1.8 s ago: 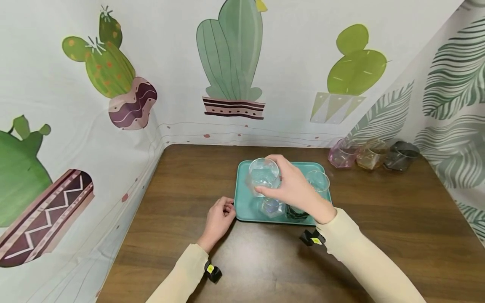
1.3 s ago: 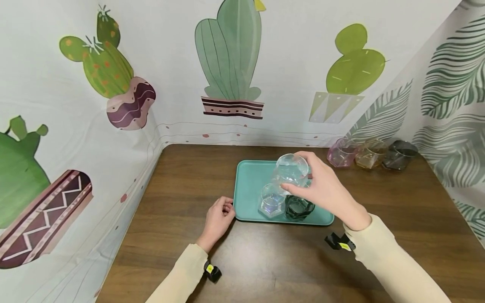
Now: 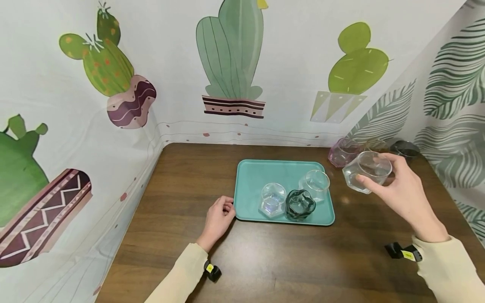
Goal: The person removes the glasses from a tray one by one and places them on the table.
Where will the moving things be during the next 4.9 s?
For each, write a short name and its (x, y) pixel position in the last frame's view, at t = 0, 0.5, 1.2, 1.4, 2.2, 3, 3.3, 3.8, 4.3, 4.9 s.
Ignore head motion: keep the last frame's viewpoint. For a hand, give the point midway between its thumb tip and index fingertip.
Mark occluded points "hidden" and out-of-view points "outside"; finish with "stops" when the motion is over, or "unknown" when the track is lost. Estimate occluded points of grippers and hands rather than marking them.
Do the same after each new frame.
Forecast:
clear faceted glass: (367, 173) (384, 172) (398, 175) stops
right hand: (371, 168) (392, 168) (407, 170) (405, 169) (403, 168) (416, 164) (408, 160) (379, 162) (347, 170) (315, 178)

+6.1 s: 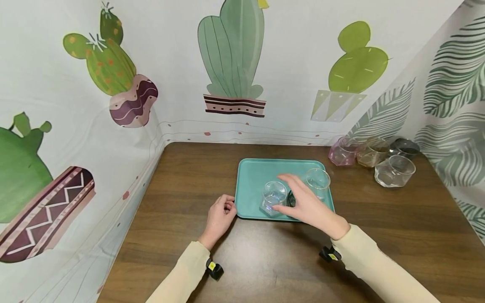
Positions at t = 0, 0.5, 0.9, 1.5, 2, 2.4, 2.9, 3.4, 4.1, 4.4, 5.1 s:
iridescent faceted glass: (274, 198) (273, 198) (272, 199) (270, 195) (277, 189) (298, 186) (337, 178) (361, 173) stops
left hand: (235, 204) (237, 196) stops
right hand: (276, 192) (271, 193) (270, 195) (268, 190) (276, 183) (298, 179) (342, 172) (368, 165) (370, 162) stops

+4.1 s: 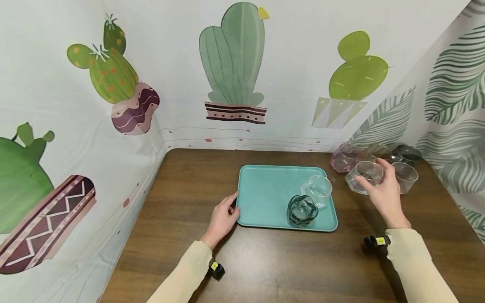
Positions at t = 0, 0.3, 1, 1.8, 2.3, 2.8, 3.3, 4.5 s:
right hand: (371, 168) (371, 168) (374, 168) (378, 167) (374, 171) (345, 180) (325, 187) (325, 189)

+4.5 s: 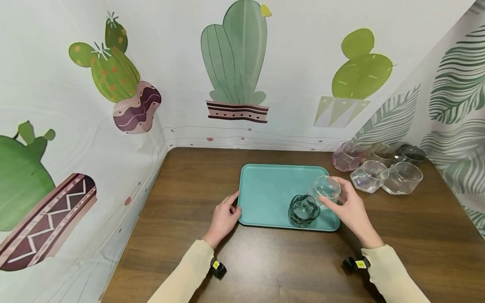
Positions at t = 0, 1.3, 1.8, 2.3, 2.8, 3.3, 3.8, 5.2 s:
gold-rimmed clear glass: (325, 191) (415, 205) (421, 206) stops
right hand: (328, 189) (424, 200) (433, 201) (437, 200) (433, 190) (370, 192) (328, 200) (310, 209)

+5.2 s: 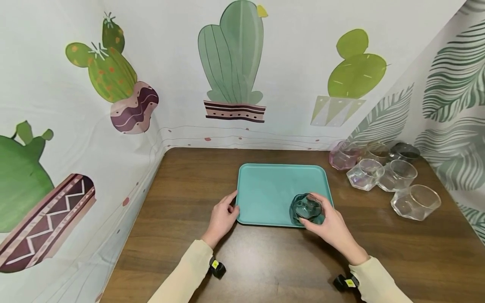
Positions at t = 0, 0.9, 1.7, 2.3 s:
dark green twisted glass: (307, 210) (364, 201) (378, 203) (381, 200)
right hand: (308, 207) (371, 199) (387, 200) (395, 200)

